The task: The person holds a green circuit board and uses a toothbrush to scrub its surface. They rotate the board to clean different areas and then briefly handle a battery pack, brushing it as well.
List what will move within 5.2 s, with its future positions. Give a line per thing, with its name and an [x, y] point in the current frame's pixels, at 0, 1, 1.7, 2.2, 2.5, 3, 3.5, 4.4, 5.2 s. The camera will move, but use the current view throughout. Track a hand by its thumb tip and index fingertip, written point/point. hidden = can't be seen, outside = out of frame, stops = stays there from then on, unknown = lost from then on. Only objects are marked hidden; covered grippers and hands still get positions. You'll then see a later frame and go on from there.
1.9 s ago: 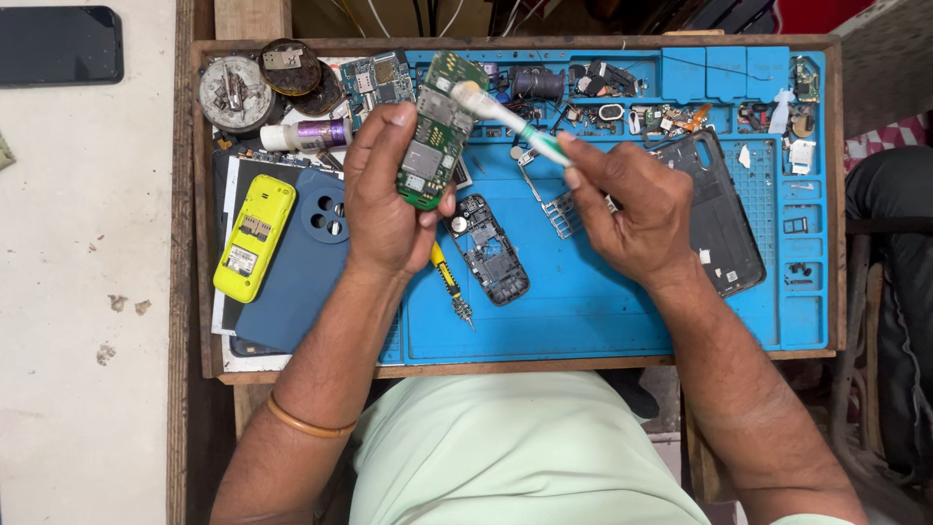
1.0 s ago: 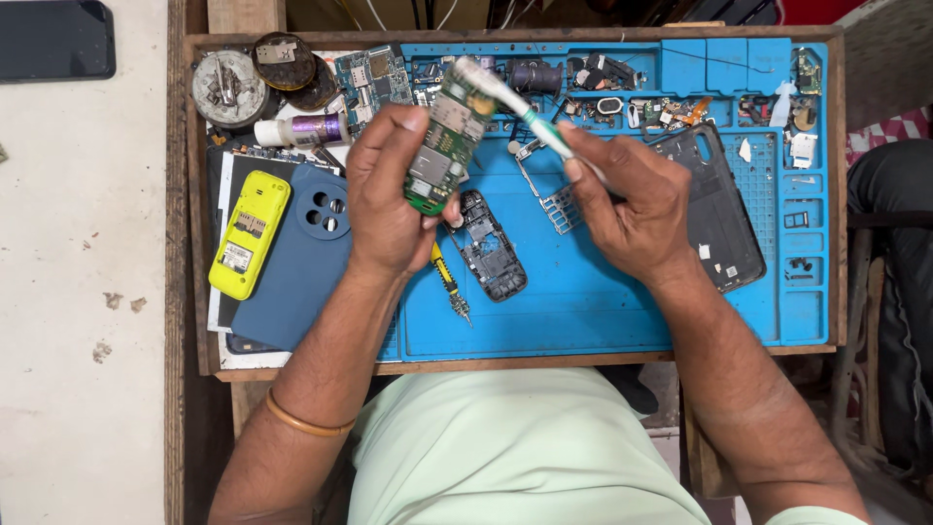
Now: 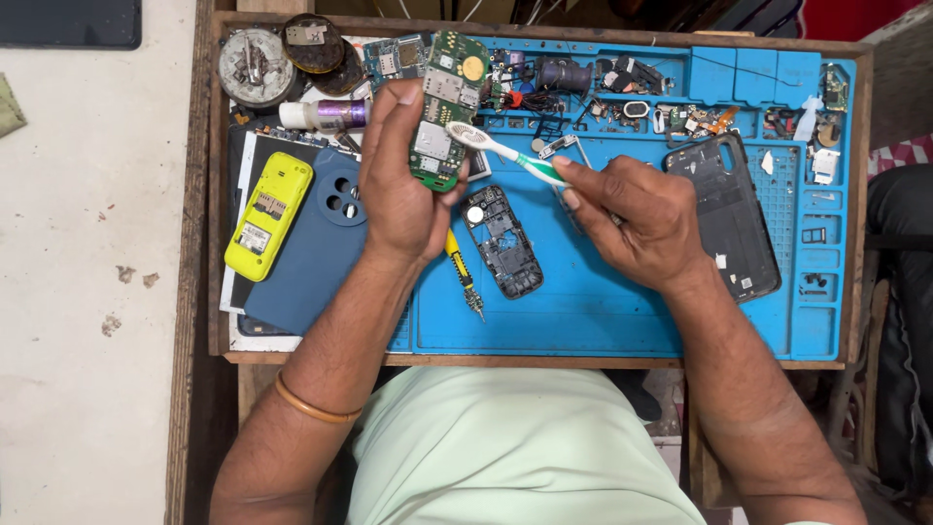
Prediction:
green circuit board: [448, 111] [461, 128] [428, 97] [453, 111] [440, 105] [458, 109] [437, 97] [561, 161] [567, 171]
green and white toothbrush: [539, 169] [531, 187] [522, 197] [512, 193] [529, 185] [542, 145] [536, 175] [576, 133] [575, 141]
left hand: [413, 69]/[440, 72] [425, 88]/[460, 93] [382, 55]/[422, 67] [408, 67]/[453, 75] [397, 67]/[430, 77] [420, 75]/[446, 84] [397, 69]/[420, 70] [535, 160]/[539, 154] [541, 164]/[549, 159]
right hand: [570, 195]/[563, 162] [564, 209]/[552, 177] [553, 216]/[541, 187] [543, 213]/[530, 185] [560, 208]/[550, 177] [569, 180]/[569, 141] [560, 202]/[553, 168] [589, 194]/[578, 197] [596, 203]/[584, 206]

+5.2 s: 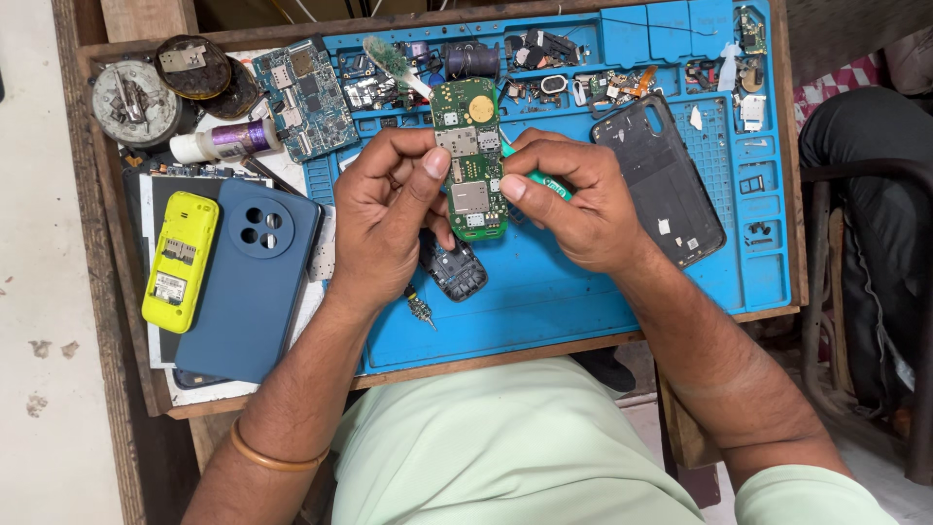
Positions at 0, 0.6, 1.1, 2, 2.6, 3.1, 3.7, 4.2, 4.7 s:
left hand: [437, 158]/[449, 149] [436, 159]/[453, 150] [439, 160]/[458, 150] [447, 178]/[454, 133] [447, 179]/[457, 136] [445, 181]/[458, 137] [442, 179]/[455, 136] [439, 175]/[444, 125] [439, 175]/[449, 132]

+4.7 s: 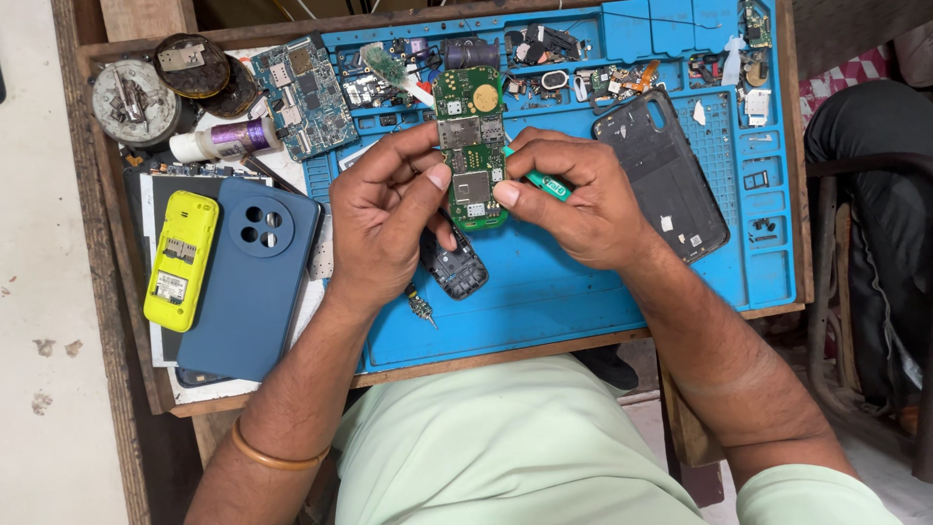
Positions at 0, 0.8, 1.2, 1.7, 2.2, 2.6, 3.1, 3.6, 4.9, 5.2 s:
green circuit board: [472, 147] [494, 170] [494, 170] [481, 151] [499, 177] [485, 167] [469, 158] [494, 182] [498, 169] [493, 173]
green and white toothbrush: [469, 124] [471, 111] [466, 113] [476, 114] [469, 128] [458, 131] [469, 133] [458, 149] [487, 111] [480, 111]
left hand: [439, 171]/[449, 127] [460, 190]/[470, 138] [458, 186]/[462, 131] [454, 180]/[461, 143] [469, 194]/[477, 167] [454, 183]/[468, 161] [444, 169]/[454, 157] [470, 192]/[471, 175] [485, 199]/[481, 178] [476, 192]/[475, 178]
right hand: [503, 192]/[499, 192] [507, 184]/[500, 177] [514, 181]/[493, 170] [511, 180]/[504, 181] [512, 196]/[490, 171] [521, 178]/[507, 198] [507, 191]/[502, 189] [509, 205]/[491, 188] [512, 191]/[517, 185] [511, 189]/[520, 189]

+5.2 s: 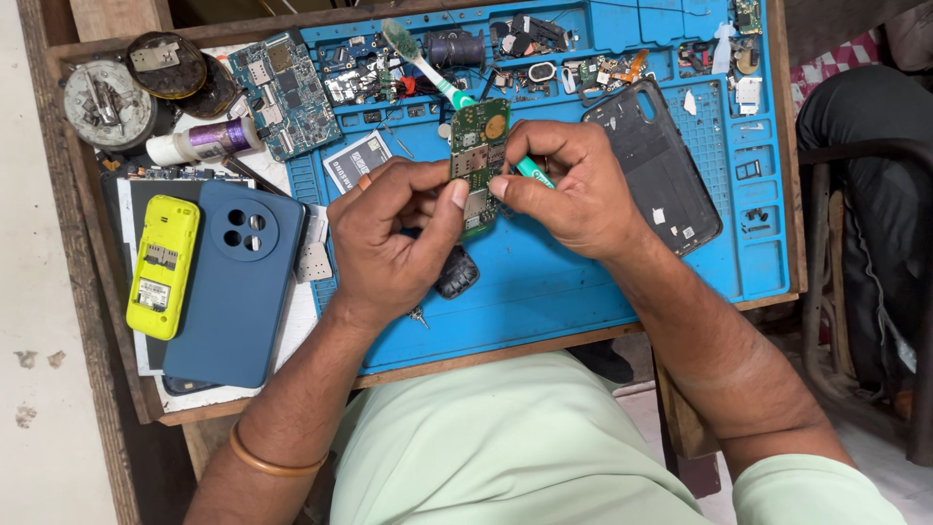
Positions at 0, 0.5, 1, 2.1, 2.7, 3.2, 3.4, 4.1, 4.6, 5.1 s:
green circuit board: [478, 168] [481, 167] [484, 169] [459, 151] [459, 151] [458, 151] [461, 154] [473, 154] stops
green and white toothbrush: [464, 104] [462, 104] [469, 103] [462, 104] [463, 102] [496, 78] stops
left hand: [461, 188]/[459, 174] [463, 187]/[458, 173] [466, 192]/[464, 177] [428, 162]/[444, 157] [428, 162]/[444, 155] [441, 171]/[442, 155] [445, 172]/[442, 155] [459, 185]/[457, 168] stops
right hand: [497, 184]/[507, 183] [506, 169]/[511, 183] [507, 174]/[518, 185] [497, 176]/[493, 177] [498, 182]/[492, 177] [493, 175]/[496, 146] [489, 173]/[497, 142] [485, 181]/[501, 146] stops

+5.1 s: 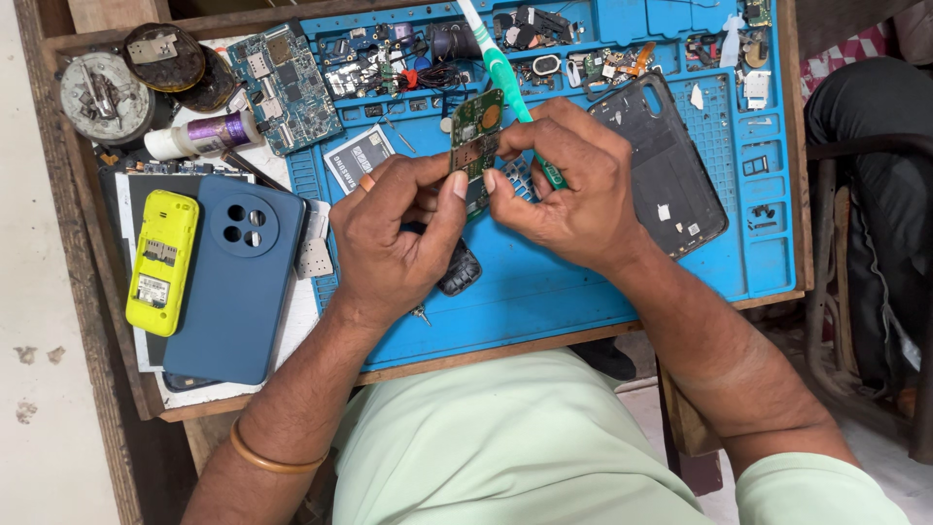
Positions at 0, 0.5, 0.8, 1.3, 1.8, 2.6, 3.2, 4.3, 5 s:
green circuit board: [475, 152] [472, 152] [477, 153] [448, 129] [441, 124] [430, 118] [453, 150] [444, 175] [414, 152]
green and white toothbrush: [501, 76] [497, 82] [497, 80] [471, 104] [468, 108] [488, 89] [459, 141] [457, 137] [448, 139]
left hand: [462, 180]/[460, 160] [461, 177]/[456, 160] [462, 182]/[458, 164] [422, 149]/[432, 134] [416, 149]/[426, 130] [406, 143]/[413, 125] [418, 162]/[440, 155] [427, 210]/[420, 197] [393, 180]/[396, 171]
right hand: [491, 177]/[507, 146] [491, 177]/[502, 146] [491, 177]/[505, 149] [493, 173]/[488, 165] [491, 174]/[487, 166] [491, 170]/[488, 148] [496, 205]/[491, 200] [490, 212]/[495, 204] [481, 205]/[479, 197]

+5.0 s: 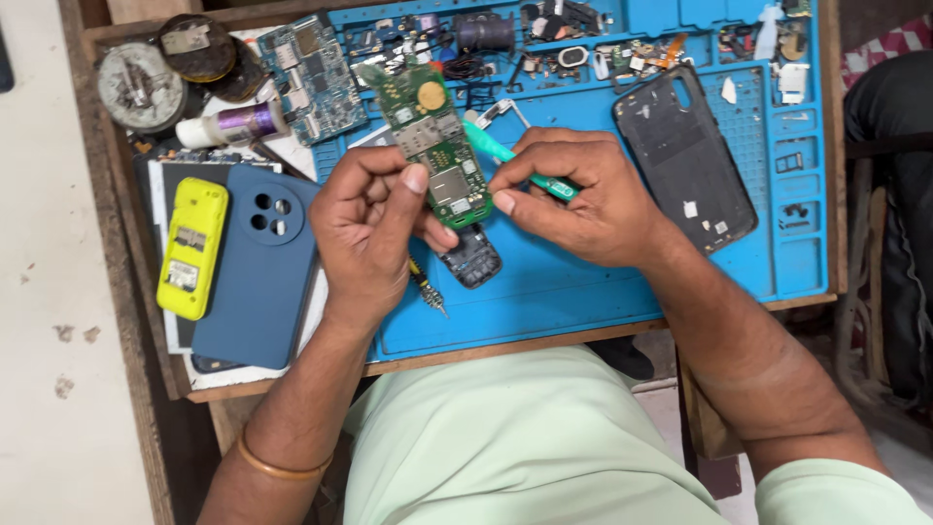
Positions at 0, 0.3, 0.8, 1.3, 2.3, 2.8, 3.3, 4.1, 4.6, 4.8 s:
green circuit board: [436, 146] [440, 147] [437, 144] [440, 145] [478, 169] [476, 165] [477, 162] [479, 168] stops
green and white toothbrush: [469, 133] [468, 136] [466, 133] [465, 133] [480, 107] [478, 105] [479, 102] [479, 115] stops
left hand: [414, 173]/[417, 164] [419, 172]/[421, 161] [416, 171]/[418, 158] [412, 172]/[418, 155] [447, 192]/[460, 165] [444, 192]/[461, 164] [452, 196]/[464, 161] [447, 189]/[466, 164] stops
right hand: [500, 199]/[499, 191] [497, 206]/[495, 196] [494, 201]/[493, 191] [494, 204]/[493, 193] [511, 184]/[504, 169] [509, 179]/[512, 175] [511, 171]/[508, 171] [512, 171]/[507, 181] stops

